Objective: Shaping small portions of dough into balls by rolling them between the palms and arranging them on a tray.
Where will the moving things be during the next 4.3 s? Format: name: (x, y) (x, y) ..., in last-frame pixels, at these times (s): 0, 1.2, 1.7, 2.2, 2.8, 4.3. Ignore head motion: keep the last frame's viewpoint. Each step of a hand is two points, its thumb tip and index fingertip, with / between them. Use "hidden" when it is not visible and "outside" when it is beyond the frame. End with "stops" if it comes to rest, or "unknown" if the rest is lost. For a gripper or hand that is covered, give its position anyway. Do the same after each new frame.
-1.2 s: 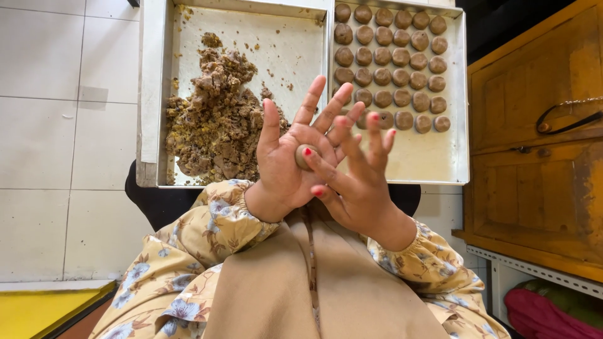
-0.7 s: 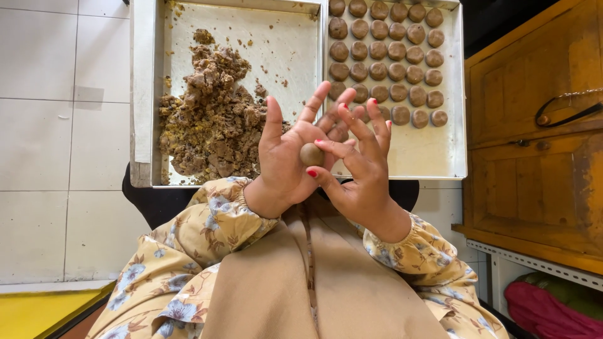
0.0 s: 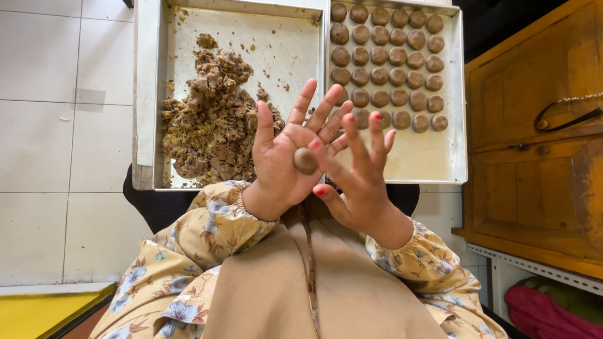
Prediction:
small brown dough ball: (305, 160) (305, 163) (311, 168) (313, 177) (303, 174) (296, 178)
left hand: (258, 105)/(316, 80) (255, 107)/(314, 78) (257, 112)/(322, 84) (290, 123)/(330, 100) (247, 136)/(302, 94) (233, 141)/(288, 91)
right hand: (320, 187)/(313, 147) (317, 193)/(311, 151) (313, 180)/(317, 157) (320, 204)/(327, 156) (299, 219)/(295, 173) (312, 214)/(309, 163)

